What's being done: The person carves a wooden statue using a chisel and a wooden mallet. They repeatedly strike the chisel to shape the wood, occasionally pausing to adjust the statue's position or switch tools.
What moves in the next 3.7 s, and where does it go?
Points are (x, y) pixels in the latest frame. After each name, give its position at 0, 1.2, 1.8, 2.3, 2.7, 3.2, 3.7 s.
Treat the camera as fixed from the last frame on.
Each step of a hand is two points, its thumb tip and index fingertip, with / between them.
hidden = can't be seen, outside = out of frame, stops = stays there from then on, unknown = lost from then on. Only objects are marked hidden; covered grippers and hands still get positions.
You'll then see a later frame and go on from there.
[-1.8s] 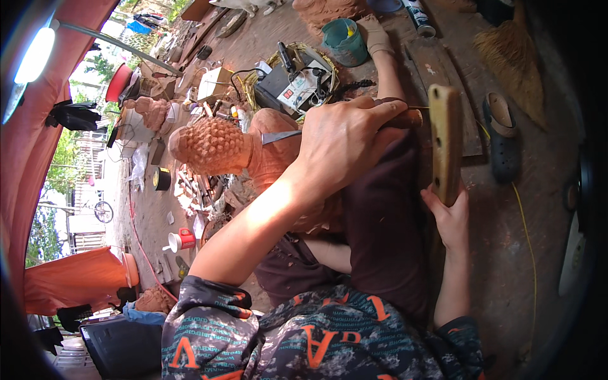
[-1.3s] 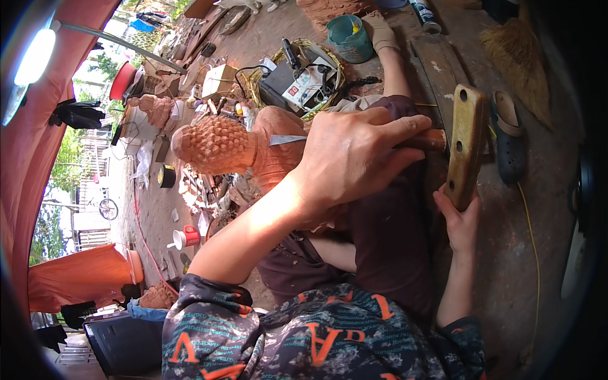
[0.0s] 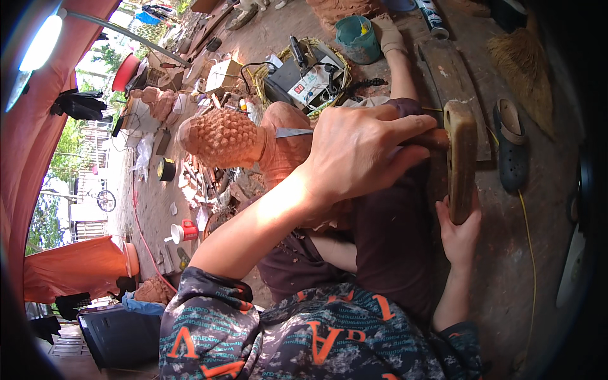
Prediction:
long yellow wooden mallet with holes: (460, 180) (469, 166) (477, 138) (464, 167) (443, 184) (355, 104) (330, 92)
wide-blade chisel with wooden handle: (363, 135) (362, 118) (356, 94) (366, 157) (272, 227) (283, 223) (305, 207)
carved wooden Buddha statue: (275, 152) (275, 152) (275, 152) (275, 152) (280, 163) (283, 157) (288, 157)
left hand: (414, 154)/(429, 121) (421, 130)/(422, 99) (415, 91)/(405, 59) (425, 160)/(421, 117) (320, 210)/(274, 157) (317, 217)/(284, 172) (337, 190)/(278, 155)
right hand: (443, 201)/(457, 180) (447, 188)/(460, 169) (451, 163)/(459, 152) (444, 199)/(459, 173) (424, 218)/(431, 183) (333, 105)/(321, 88) (315, 93)/(307, 85)

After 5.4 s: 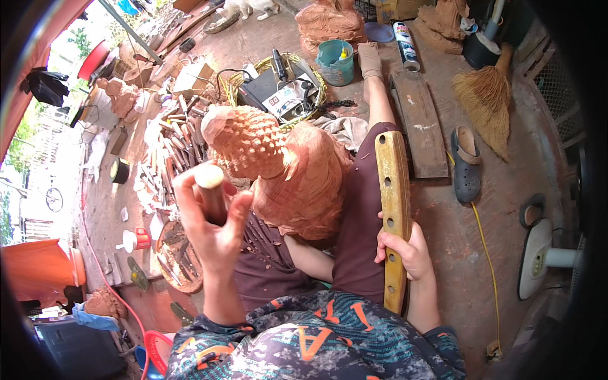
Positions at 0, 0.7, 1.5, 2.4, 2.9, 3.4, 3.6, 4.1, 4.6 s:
long yellow wooden mallet with holes: (395, 218) (403, 219) (413, 217) (410, 211) (429, 202) (447, 126) (441, 127) (436, 110) (448, 128)
narrow chisel with dark wooden handle: hidden hidden hidden (165, 170) (388, 149) (345, 103) (330, 98) (312, 99) (324, 107)
left hand: (245, 192)/(209, 167) (170, 165)/(162, 150) (176, 171)/(176, 167) (168, 177)/(167, 176) (441, 156)/(444, 137) (386, 89)/(385, 53) (366, 72)/(364, 29) (334, 75)/(336, 33) (359, 72)/(373, 35)
right hand: (382, 234)/(379, 215) (392, 232)/(390, 209) (401, 228)/(406, 206) (400, 231)/(401, 211) (432, 169)/(421, 161) (436, 124)/(426, 103) (421, 110)/(419, 102) (416, 114)/(416, 83) (428, 107)/(433, 110)

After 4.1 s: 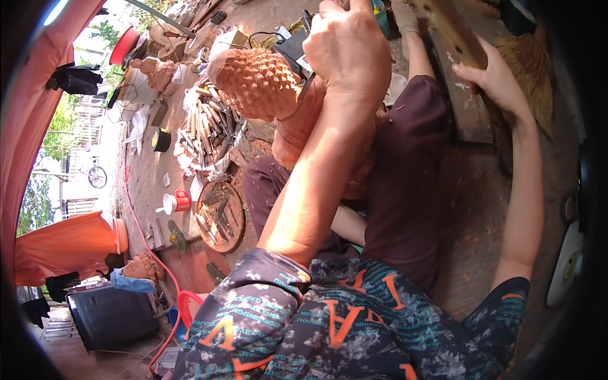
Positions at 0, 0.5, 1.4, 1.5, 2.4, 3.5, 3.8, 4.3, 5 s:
long yellow wooden mallet with holes: (475, 62) (489, 79) (492, 89) (495, 91) (478, 84) (481, 80) (495, 90) (501, 96) (505, 114)
narrow chisel with dark wooden handle: (337, 43) (348, 47) (363, 48) (372, 46) (351, 44) (358, 52) (380, 58) (381, 54) (395, 85)
left hand: (357, 17)/outside (380, 10)/outside (401, 22)/outside (411, 23)/outside (367, 18)/outside (395, 20)/outside (419, 35)/outside (417, 42)/(434, 11) (443, 80)/(456, 52)
right hand: (453, 63)/(451, 33) (465, 55)/(471, 59) (470, 75)/(475, 78) (475, 75)/(479, 79) (456, 75)/(456, 66) (466, 87)/(472, 81) (473, 109)/(481, 97) (477, 102)/(484, 91) (478, 133)/(488, 124)

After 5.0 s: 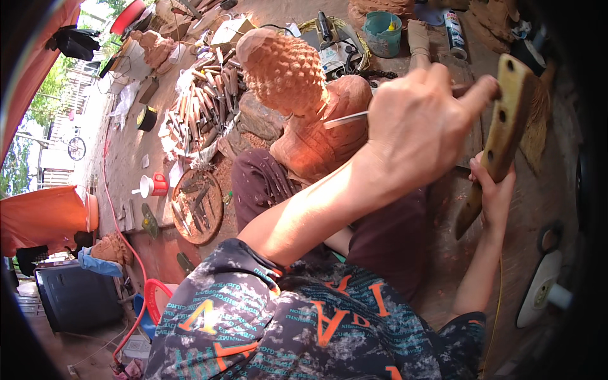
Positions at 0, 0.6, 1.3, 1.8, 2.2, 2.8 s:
long yellow wooden mallet with holes: (500, 147) (505, 152) (509, 174) (513, 183) (519, 178) (517, 183)
narrow chisel with dark wooden handle: (410, 104) (408, 86) (413, 97) (420, 109) (416, 85) (413, 92)
left hand: (456, 109)/(474, 86) (450, 90)/(484, 68) (452, 107)/(491, 87) (463, 129)/(503, 116) (462, 90)/(498, 68) (455, 98)/(494, 82)
right hand: (472, 160)/(482, 153) (475, 158)/(488, 145) (475, 175)/(488, 162) (475, 187)/(506, 158) (483, 177)/(514, 147) (485, 181)/(502, 169)

